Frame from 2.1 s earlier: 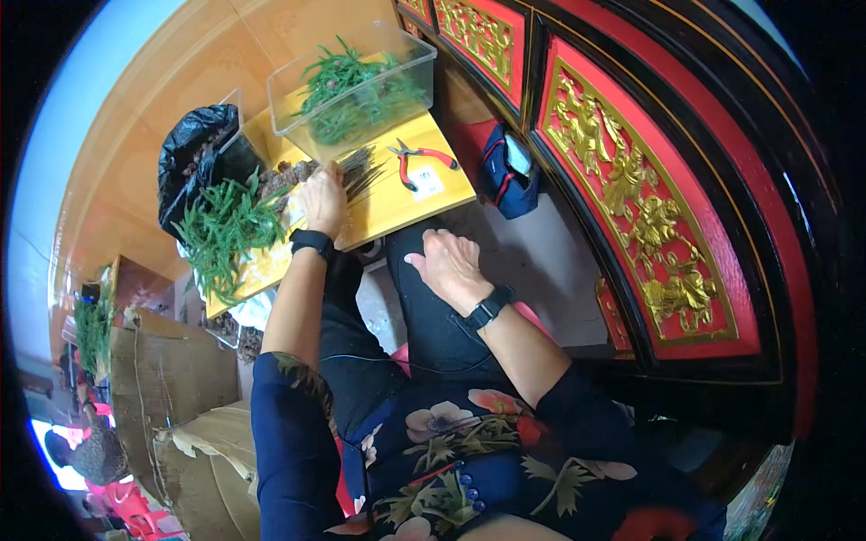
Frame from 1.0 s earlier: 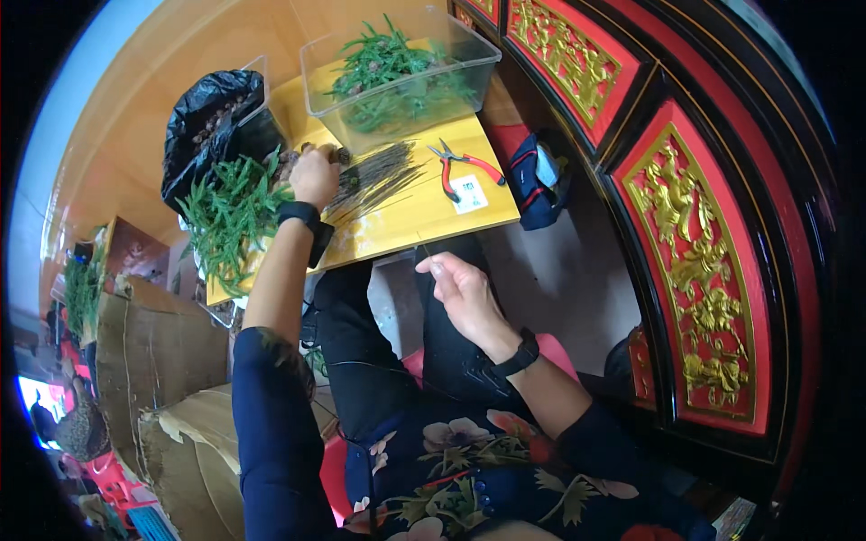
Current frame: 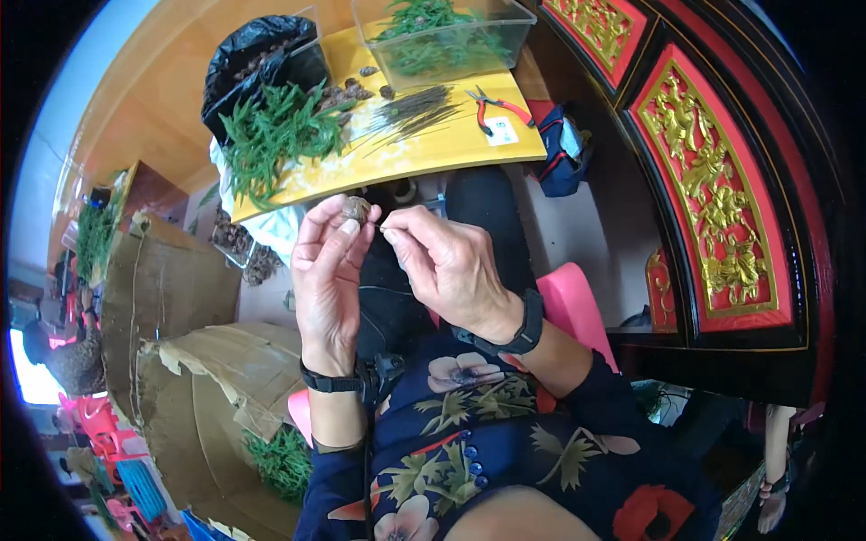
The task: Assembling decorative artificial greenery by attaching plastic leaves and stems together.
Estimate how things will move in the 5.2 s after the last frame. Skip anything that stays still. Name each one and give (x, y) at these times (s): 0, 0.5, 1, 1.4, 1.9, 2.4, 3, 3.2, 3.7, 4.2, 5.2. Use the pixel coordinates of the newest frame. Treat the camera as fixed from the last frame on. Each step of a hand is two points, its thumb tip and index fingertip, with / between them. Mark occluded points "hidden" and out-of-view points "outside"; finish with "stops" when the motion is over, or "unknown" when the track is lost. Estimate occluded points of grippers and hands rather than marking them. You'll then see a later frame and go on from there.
small brown pine cone: (356, 210) (354, 214) (355, 216) (362, 221) (370, 215) (372, 216) (381, 216) (376, 222) (375, 227) (375, 235) (382, 247)
thin brown wire: (377, 226) (378, 227) (379, 230) (382, 230) (390, 221) (390, 223) (397, 223) (395, 226) (393, 230) (393, 234) (356, 246)
left hand: (344, 223)/(339, 195) (356, 228)/(340, 195) (360, 231)/(342, 199) (363, 238)/(346, 199) (365, 229)/(357, 191) (368, 230)/(357, 192) (372, 230)/(371, 194) (353, 226)/(360, 199) (348, 229)/(357, 208) (353, 234)/(361, 211) (363, 251)/(368, 226)
right hand: (398, 233)/(395, 225) (402, 237)/(402, 226) (398, 240)/(397, 230) (400, 238)/(399, 228) (404, 232)/(407, 222) (407, 228)/(412, 220) (417, 218)/(421, 213) (414, 224)/(417, 217) (414, 228)/(414, 220) (412, 229)/(414, 223) (418, 236)/(413, 231)

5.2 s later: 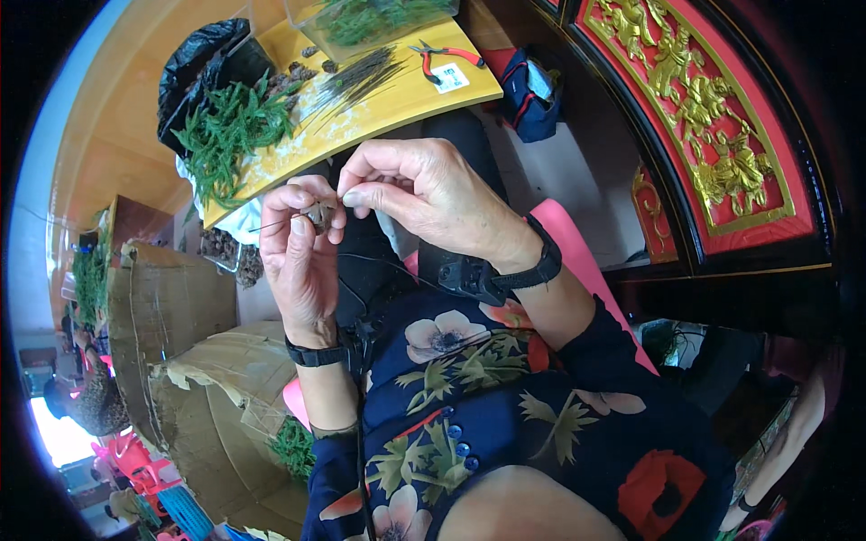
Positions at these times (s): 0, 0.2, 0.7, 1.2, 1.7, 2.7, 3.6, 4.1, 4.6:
small brown pine cone: (318, 215) (321, 217) (335, 222) (348, 221) (344, 217) (341, 207) (344, 218) (353, 221) (345, 235)
thin brown wire: (291, 219) (292, 225) (309, 222) (336, 212) (331, 208) (349, 176) (341, 173) (359, 177) (359, 178)
left hand: (297, 223)/(301, 197) (301, 224)/(307, 198) (306, 229)/(323, 205) (323, 208)/(336, 204) (317, 207)/(330, 206) (324, 204)/(311, 169) (336, 206)/(354, 200) (333, 211)/(347, 217) (322, 220)/(349, 215)
right hand: (355, 196)/(349, 191) (358, 190)/(355, 184) (365, 189)/(362, 186) (379, 174)/(383, 168) (380, 173)/(383, 170) (377, 155)/(377, 145) (352, 197)/(352, 195) (370, 200)/(343, 198) (371, 229)/(353, 220)

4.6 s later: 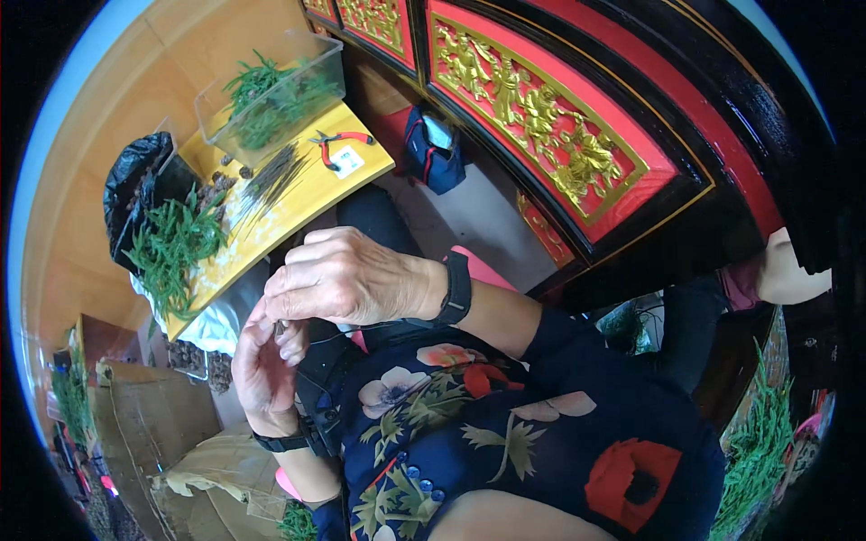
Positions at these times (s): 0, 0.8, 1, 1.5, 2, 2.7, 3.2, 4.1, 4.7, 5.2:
small brown pine cone: (283, 326) (282, 298) (278, 299) (306, 308) (293, 297) (282, 297) (286, 250) (301, 231) (281, 303) (292, 317)
thin brown wire: (281, 278) (284, 278) (291, 284) (284, 282) (293, 270) (281, 272) (288, 214) (300, 202) (273, 271) hidden
green plastic fir sprig: hidden hidden hidden hidden hidden hidden hidden (173, 217) (218, 306) (254, 287)
left hand: (262, 318)/(282, 309) (291, 293)/(290, 292) (282, 296)/(289, 294) (293, 310)/(309, 300) (306, 291)/(309, 288) (291, 286)/(289, 283) (202, 246)/(191, 238) (161, 220)/(159, 216) (190, 310)/(178, 289) (199, 316)/(173, 293)
right hand: (296, 318)/(282, 314) (300, 278)/(284, 266) (307, 274)/(276, 249) (316, 287)/(284, 296) (305, 273)/(293, 262) (289, 274)/(289, 278) (297, 228)/(297, 235) (307, 209)/(308, 217) (283, 273)/(277, 280) (294, 303)/(293, 296)

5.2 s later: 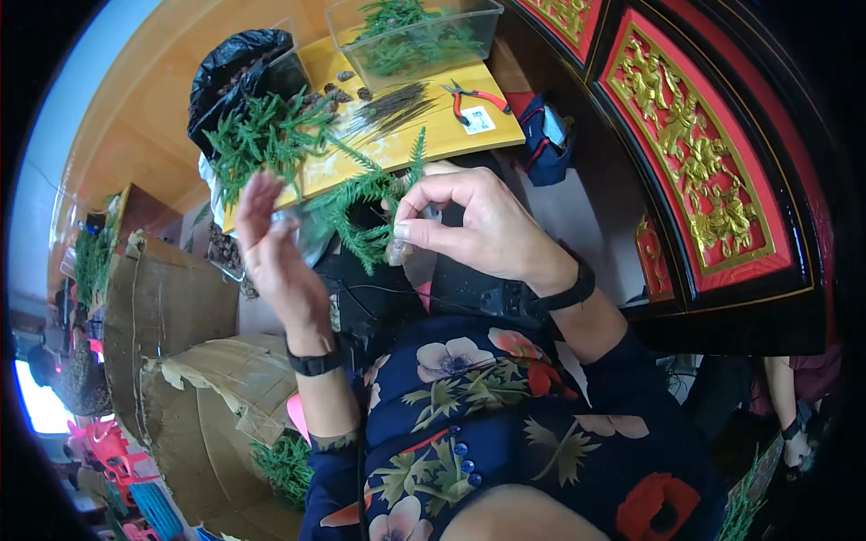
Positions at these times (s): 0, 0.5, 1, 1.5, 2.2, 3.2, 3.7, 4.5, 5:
small brown pine cone: (399, 249) (419, 245) (435, 191) (459, 177) (459, 170) (416, 199) (415, 196) (445, 181) (446, 188)
thin brown wire: hidden hidden hidden (464, 137) (453, 129) (408, 159) (408, 154) (435, 137) (432, 142)
green plastic fir sprig: (368, 203) (402, 212) (376, 208) (361, 196) (366, 188) (387, 198) (387, 195) (300, 185) (341, 216)
left hand: (289, 212)/(266, 178) (376, 217)/(372, 191) (338, 209)/(329, 188) (315, 207)/(317, 190) (324, 204)/(304, 176) (336, 211)/(298, 181) (362, 207)/(362, 199) (308, 210)/(325, 197) (325, 210)/(348, 199)
right hand: (408, 235)/(407, 228) (427, 237)/(433, 225) (451, 178)/(449, 180) (469, 150)/(464, 154) (473, 137)/(462, 141) (421, 175)/(416, 175) (427, 164)/(421, 166) (454, 148)/(435, 157) (454, 150)/(437, 164)

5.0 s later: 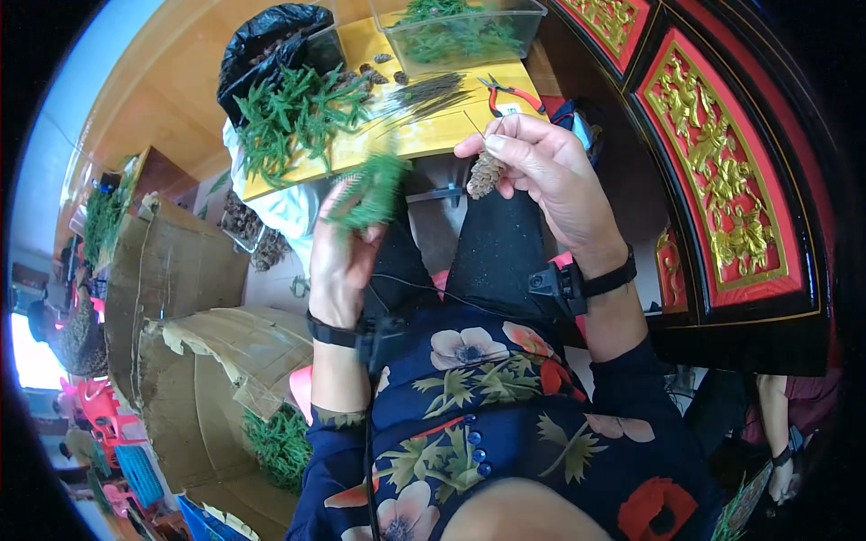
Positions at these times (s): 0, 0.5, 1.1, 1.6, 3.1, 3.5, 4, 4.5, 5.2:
small brown pine cone: (484, 174) (439, 226) (443, 184) (451, 169) (462, 194) (446, 185) (438, 189) (428, 197) (438, 218)
thin brown wire: (476, 128) (426, 179) (444, 152) (457, 132) hidden hidden hidden hidden hidden
green plastic fir sprig: (371, 192) (403, 210) (409, 171) (424, 163) (436, 181) (421, 179) (425, 163) (411, 159) (452, 175)
left hand: (356, 184)/(380, 176) (378, 175)/(372, 152) (389, 189)/(371, 159) (405, 197)/(349, 141) (411, 195)/(409, 178) (399, 192)/(406, 178) (418, 194)/(416, 186) (404, 189)/(399, 189) (422, 202)/(423, 202)
right hand: (497, 138)/(478, 150) (432, 201)/(428, 199) (454, 159)/(444, 162) (470, 146)/(452, 142) (449, 191)/(455, 181) (449, 198)/(439, 178) (450, 193)/(438, 178) (429, 206)/(423, 172) (440, 179)/(436, 179)

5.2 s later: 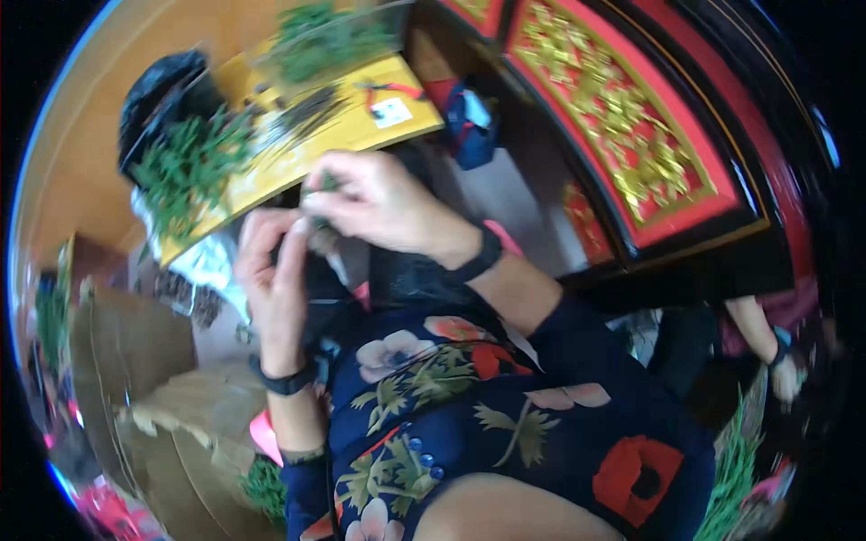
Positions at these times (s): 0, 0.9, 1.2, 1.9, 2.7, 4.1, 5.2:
small brown pine cone: (322, 239) (327, 266) (316, 241) (308, 288) (309, 242) (260, 285) (233, 291)
green plastic fir sprig: (325, 193) (352, 262) (328, 228) (344, 282) (318, 223) (304, 286) (275, 292)
red-handled pliers: (383, 92) (383, 92) (383, 92) (383, 92) (379, 89) (297, 201) (267, 199)
left hand: (303, 228)/(304, 228) (318, 253)/(323, 246) (310, 223)/(308, 216) (315, 246)/(327, 250) (290, 217)/(295, 214) (253, 240)/(263, 227) (225, 245)/(234, 235)
right hand: (313, 200)/(311, 202) (318, 227)/(313, 220) (324, 198)/(323, 194) (333, 232)/(318, 223) (366, 112)/(397, 90) (337, 194)/(296, 182) (295, 191)/(262, 180)

